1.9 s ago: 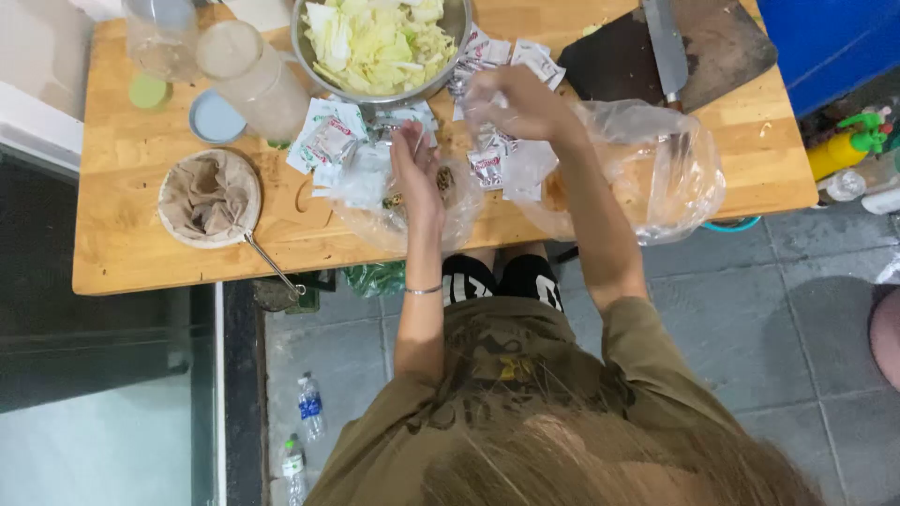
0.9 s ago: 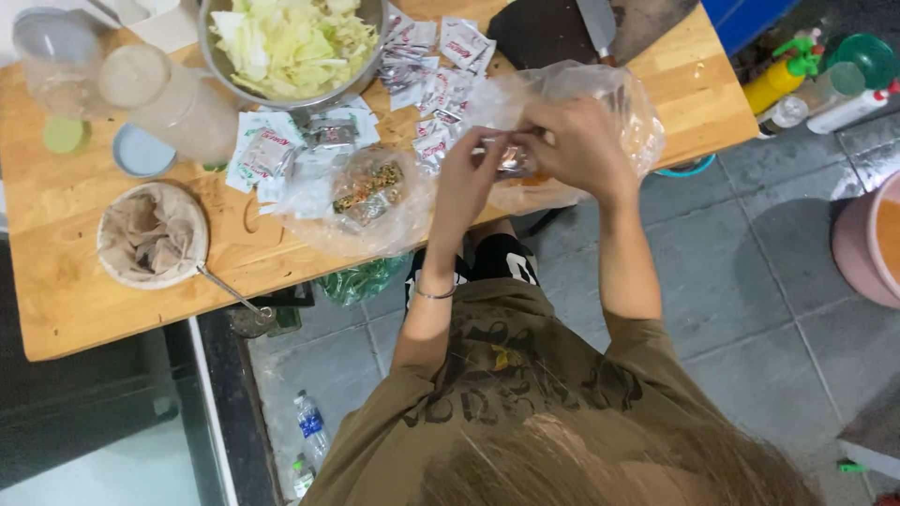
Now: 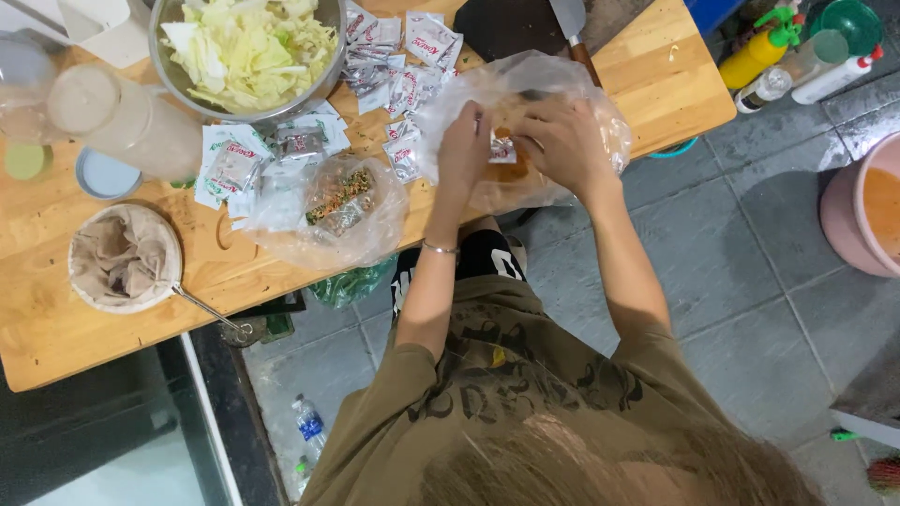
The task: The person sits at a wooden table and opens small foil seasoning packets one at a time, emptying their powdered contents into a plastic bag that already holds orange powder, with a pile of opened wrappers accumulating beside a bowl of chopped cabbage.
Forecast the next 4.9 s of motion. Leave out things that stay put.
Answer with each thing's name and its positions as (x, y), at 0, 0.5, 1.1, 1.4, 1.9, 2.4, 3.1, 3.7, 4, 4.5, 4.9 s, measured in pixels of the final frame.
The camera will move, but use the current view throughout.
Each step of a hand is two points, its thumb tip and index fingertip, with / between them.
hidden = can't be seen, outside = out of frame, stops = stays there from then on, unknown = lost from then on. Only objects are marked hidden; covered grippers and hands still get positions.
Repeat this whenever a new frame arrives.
silver foil seasoning packet: (502, 148) (511, 143) (504, 132) (503, 138) (506, 130) (506, 136) (512, 144) (367, 108) (300, 150) (266, 143) (266, 143)
left hand: (488, 113)/(481, 116) (477, 109)/(473, 115) (485, 107)/(480, 122) (484, 108)/(476, 119) (484, 94)/(478, 112) (490, 138)/(489, 134) (490, 149)/(495, 140) (462, 173)/(472, 167) (402, 170)/(404, 151) (457, 199)/(467, 210) (400, 136)/(363, 110)
right hand: (516, 142)/(519, 135) (528, 148)/(534, 145) (508, 151)/(512, 133) (508, 153)/(513, 141) (520, 136)/(521, 129) (521, 139)/(525, 137) (516, 148)/(520, 144) (379, 121)/(386, 115) (292, 168)/(277, 128) (415, 155)/(407, 122) (422, 111)/(424, 103)

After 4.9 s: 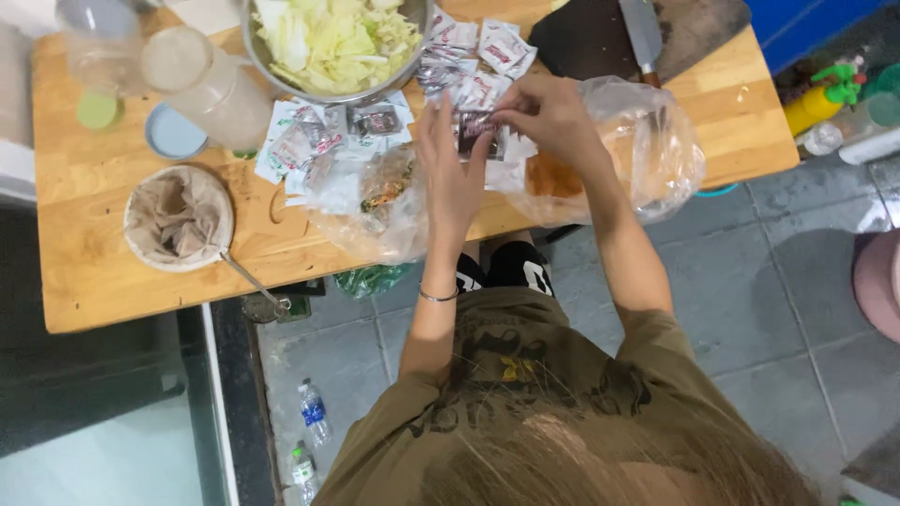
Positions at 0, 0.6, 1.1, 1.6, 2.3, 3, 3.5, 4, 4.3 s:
silver foil seasoning packet: (478, 134) (707, 92) (658, 64) (626, 80) (629, 22) (546, 61) (566, 165) (595, 176) (587, 166)
left hand: (481, 130)/(451, 101) (501, 114)/(509, 89) (473, 110)/(479, 90) (463, 111)/(466, 90) (461, 113)/(463, 92) (461, 108)/(465, 90) (560, 142)/(556, 114) (602, 157)/(598, 158) (585, 139)/(576, 138)
right hand: (501, 110)/(503, 103) (719, 83)/(694, 68) (657, 64)/(657, 46) (617, 43)/(625, 47) (643, 5)/(642, 28) (558, 40)/(575, 45) (579, 141)/(589, 136) (615, 164)/(625, 159) (613, 159)/(624, 159)

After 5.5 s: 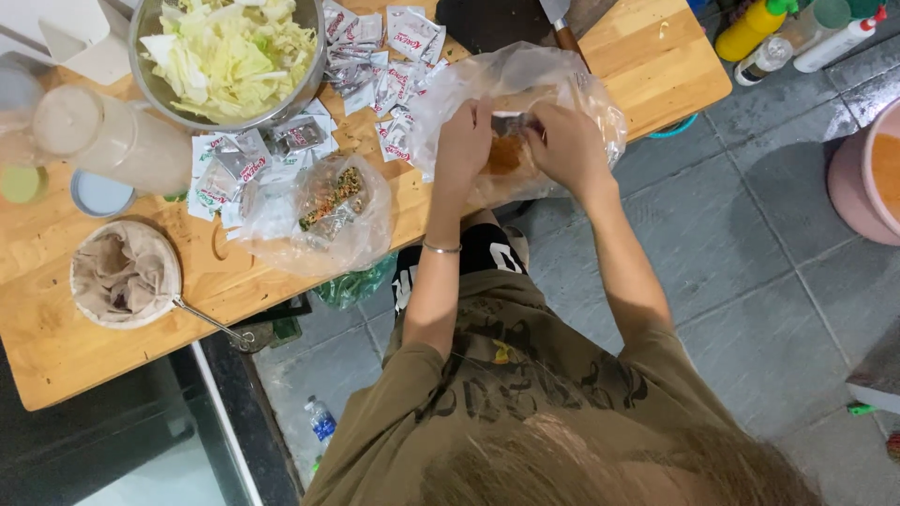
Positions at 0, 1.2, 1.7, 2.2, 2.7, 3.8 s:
silver foil seasoning packet: (509, 124) (500, 139) (330, 136) (286, 152) stops
left hand: (485, 100)/(483, 110) (494, 142)/(487, 127) (467, 166)/(470, 158) (416, 157)/(427, 157) (437, 162)/(444, 163) (444, 136)/(447, 132)
right hand: (524, 131)/(531, 125) (522, 137)/(527, 130) (372, 132)/(363, 122) (344, 131)/(337, 120) (352, 85)/(351, 71) (477, 118)/(484, 122)

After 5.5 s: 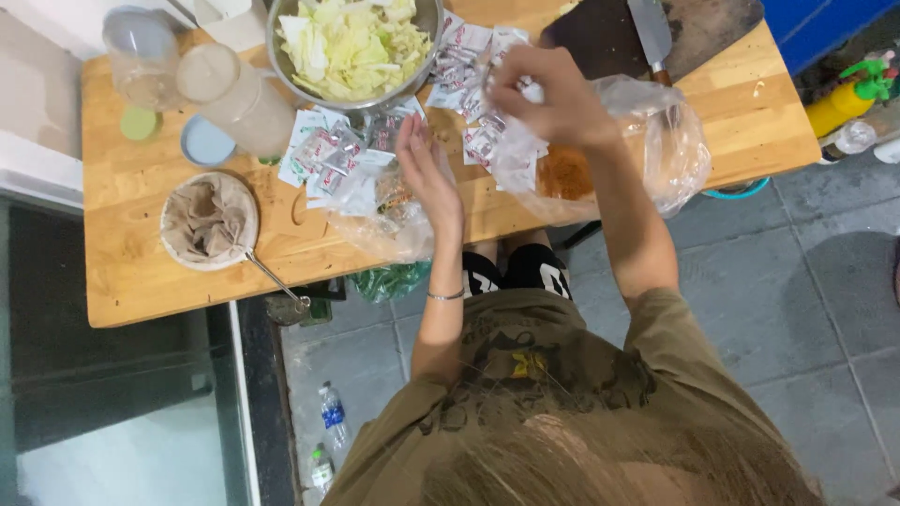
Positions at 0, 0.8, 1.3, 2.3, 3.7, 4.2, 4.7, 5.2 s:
silver foil seasoning packet: (506, 84) (517, 100) (610, 162) (595, 151) (597, 137) (593, 142) stops
left hand: (412, 141)/(408, 118) (488, 121)/(485, 95) (597, 141)/(598, 131) (585, 119)/(575, 125) (587, 141)/(593, 129) (581, 147)/(580, 135) (581, 145)/(586, 128) (582, 149)/(587, 139)
right hand: (500, 81)/(516, 81) (520, 117)/(535, 114) (629, 134)/(638, 130) (624, 160)/(628, 156) (609, 144)/(610, 136) (609, 145)/(615, 135) (610, 147)/(608, 136) (606, 147)/(607, 139)

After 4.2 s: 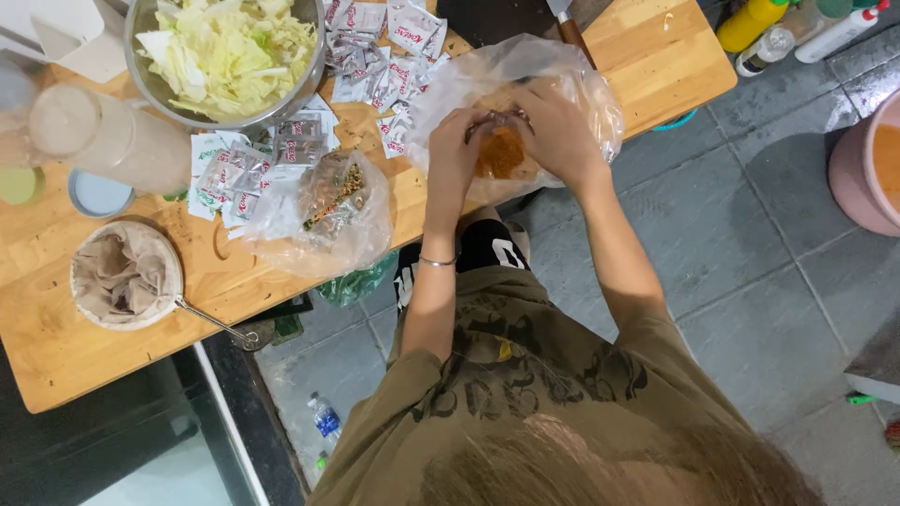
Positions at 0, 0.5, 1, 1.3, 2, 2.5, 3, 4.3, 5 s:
left hand: (489, 125)/(486, 114) (488, 124)/(487, 106) (492, 127)/(493, 116) (499, 128)/(498, 114) (490, 132)/(506, 118) (486, 127)/(485, 121) (486, 128)/(484, 122) (483, 124)/(492, 111) (490, 113)/(494, 111)
right hand: (513, 120)/(516, 108) (514, 121)/(509, 111) (510, 123)/(509, 114) (513, 123)/(503, 106) (513, 126)/(513, 119) (507, 119)/(501, 97) (513, 119)/(513, 108) (518, 120)/(517, 110) (525, 103)/(513, 94)

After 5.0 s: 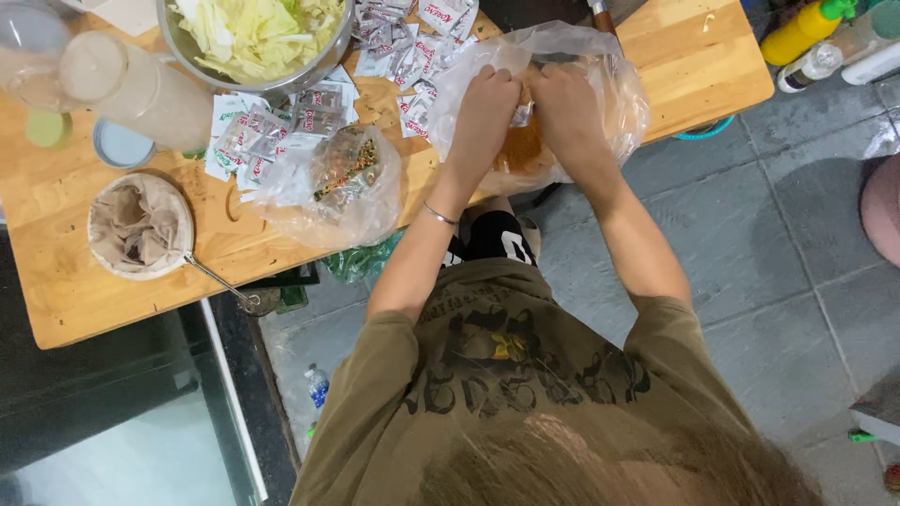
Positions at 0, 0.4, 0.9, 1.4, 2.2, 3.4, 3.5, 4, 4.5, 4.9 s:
silver foil seasoning packet: (522, 114) (531, 105) (532, 109) (533, 112) (318, 118) stops
white seasoning packet: hidden hidden hidden hidden hidden (341, 156) (336, 162) (289, 201) (307, 206) (308, 218)
clear plastic bag of orange powder: (539, 105) (539, 105) (539, 105) (539, 105) (509, 119) (519, 132) stops
left hand: (509, 102)/(513, 100) (514, 93)/(517, 94) (515, 91)/(518, 90) (513, 102)/(517, 99) (412, 101)/(412, 82) (361, 154)/(372, 145) (357, 163)/(365, 157) (287, 181)/(292, 192) (304, 185)/(306, 196) (303, 201)/(300, 201)
right hand: (545, 96)/(534, 85) (551, 89)/(539, 78) (552, 88)/(544, 79) (548, 93)/(540, 86) (499, 99)/(496, 67) (342, 134)/(332, 112) (338, 153)/(339, 148) (298, 195)/(304, 190) (333, 220)/(331, 216) (336, 234)/(333, 227)

